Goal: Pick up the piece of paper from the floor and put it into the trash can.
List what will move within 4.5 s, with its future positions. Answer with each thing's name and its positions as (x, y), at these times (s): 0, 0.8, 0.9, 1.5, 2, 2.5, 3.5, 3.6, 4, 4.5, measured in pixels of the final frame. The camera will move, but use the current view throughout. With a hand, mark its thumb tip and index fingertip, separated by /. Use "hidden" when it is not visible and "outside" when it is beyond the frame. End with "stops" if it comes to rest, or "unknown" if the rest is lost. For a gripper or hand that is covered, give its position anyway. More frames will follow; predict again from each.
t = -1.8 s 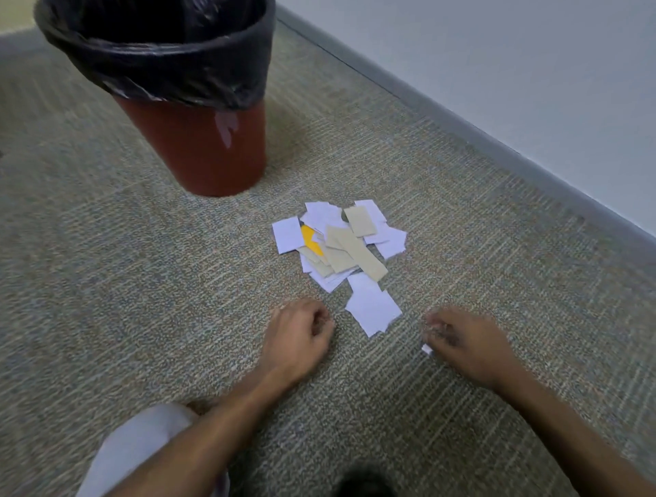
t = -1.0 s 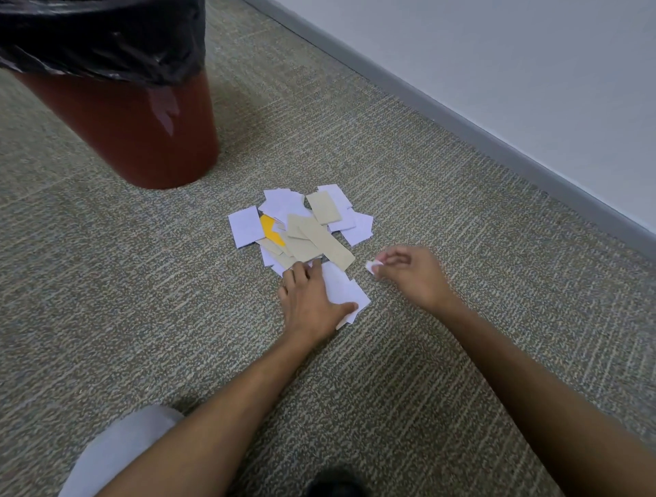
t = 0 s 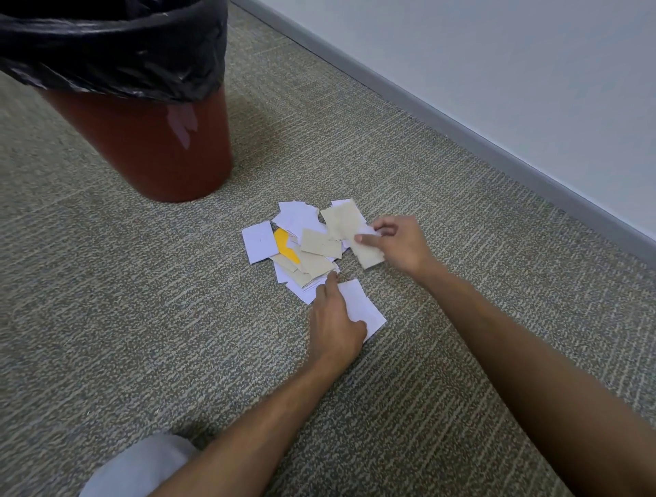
bunch of white paper scraps: (359, 307) (328, 278) (314, 273) (270, 258) (268, 254) (272, 245) (225, 177) (194, 107) outside hidden
bunch of beige and white paper scraps: (355, 232) (339, 224) (339, 223) (373, 218) (370, 217) (360, 244) (363, 163) (337, 93) outside hidden
left hand: (361, 321)/(332, 270) (335, 281)/(324, 290) (317, 270)/(310, 273) (274, 256)/(266, 257) (268, 250)/(268, 249) (274, 247)/(265, 233) (229, 173)/(227, 155) (202, 110)/(198, 87) outside (116, 50)/(114, 52)
right hand: (357, 240)/(369, 237) (350, 257)/(337, 213) (345, 243)/(336, 216) (384, 213)/(400, 219) (372, 215)/(377, 210) (357, 248)/(369, 243) (363, 157)/(365, 155) (341, 91)/(343, 88) outside (271, 29)/(283, 36)

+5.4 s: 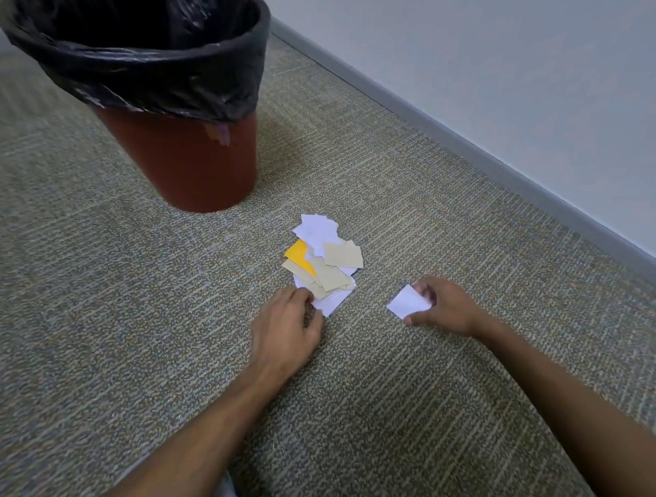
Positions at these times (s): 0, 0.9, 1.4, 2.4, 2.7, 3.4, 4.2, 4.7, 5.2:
bunch of mostly white paper scraps: hidden (348, 254) (286, 247) (302, 259) (298, 252) (317, 240) (319, 211) (229, 5) hidden
bunch of white and beige paper squares: (409, 302) (402, 272) (334, 252) (334, 250) (343, 247) (363, 261) (382, 229) outside hidden
left hand: (320, 306)/(311, 298) (346, 248)/(341, 244) (279, 241)/(282, 247) (297, 256)/(297, 259) (291, 252)/(275, 255) (320, 231)/(306, 226) (321, 214)/(303, 197) (220, 5)/(210, 6) outside
right hand: (406, 323)/(415, 299) (403, 269)/(401, 268) (342, 243)/(336, 237) (339, 269)/(344, 264) (361, 245)/(359, 239) (362, 264)/(365, 244) (386, 230)/(385, 220) outside outside

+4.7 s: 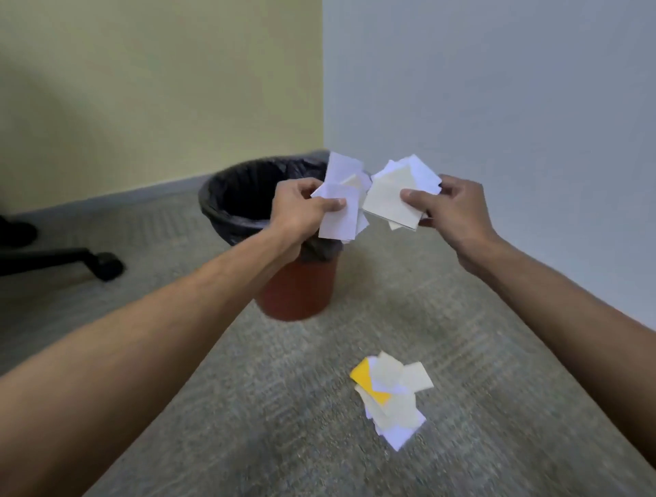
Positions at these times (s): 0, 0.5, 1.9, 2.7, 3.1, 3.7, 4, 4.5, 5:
small bunch of white and beige scraps: hidden hidden (377, 375) (335, 377) (394, 414) (390, 403) (368, 343) (260, 147) hidden
bunch of beige and yellow paper scraps: (380, 383) (380, 383) (393, 399) (396, 371) (420, 386) (436, 375) (419, 316) (324, 142) hidden
left hand: (337, 199)/(330, 199) (273, 185)/(250, 181) (376, 376)/(376, 366) (331, 375)/(333, 369) (392, 412)/(381, 398) (377, 404)/(372, 396) (357, 340)/(348, 327) (252, 154)/(239, 132) (290, 211)/(265, 187)
right hand: (399, 190)/(403, 190) (326, 187)/(340, 183) (398, 420)/(411, 376) (405, 374)/(405, 375) (426, 384)/(430, 366) (436, 373)/(439, 368) (420, 310)/(425, 305) (324, 142)/(337, 143) (360, 222)/(367, 225)

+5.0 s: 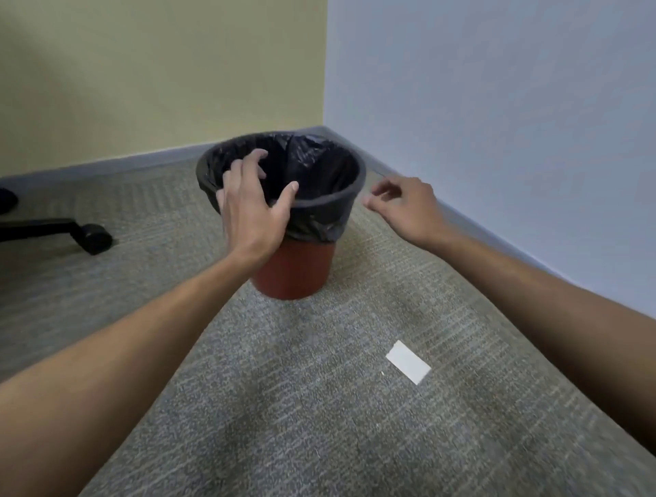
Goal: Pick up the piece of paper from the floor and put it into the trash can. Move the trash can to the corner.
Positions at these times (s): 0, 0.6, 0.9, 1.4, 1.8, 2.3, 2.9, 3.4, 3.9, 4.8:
red trash can with black liner: (287, 213) (287, 213) (287, 213) (287, 213) (287, 213) (287, 213) (288, 201) (283, 194) (291, 71) outside
beige rectangular paper piece: (408, 363) (406, 360) (408, 362) (403, 341) (413, 331) (395, 203) (284, 203) hidden hidden hidden
left hand: (296, 190)/(269, 162) (341, 392)/(327, 355) (349, 411)/(335, 375) (379, 377)/(376, 369) (390, 367)/(387, 368) (392, 270)/(385, 273) (235, 154)/(210, 142) (190, 137)/(205, 133) outside outside
right hand: (367, 204)/(373, 207) (401, 370)/(418, 350) (405, 371)/(416, 360) (410, 344)/(410, 339) (422, 333)/(423, 328) (407, 200)/(409, 196) (348, 127)/(364, 130) (355, 149)/(355, 153) outside outside

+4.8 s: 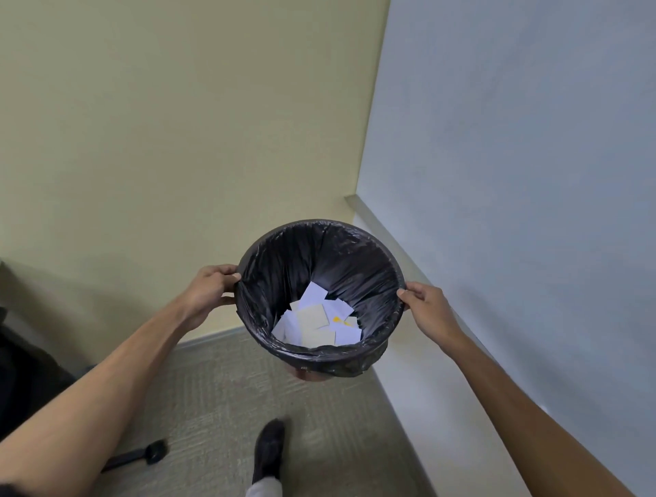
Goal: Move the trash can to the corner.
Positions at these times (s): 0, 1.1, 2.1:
left hand: (238, 277)/(255, 276) (289, 279)/(296, 275) (300, 292)/(295, 286)
right hand: (399, 290)/(390, 291) (357, 284)/(358, 280) (349, 290)/(351, 286)

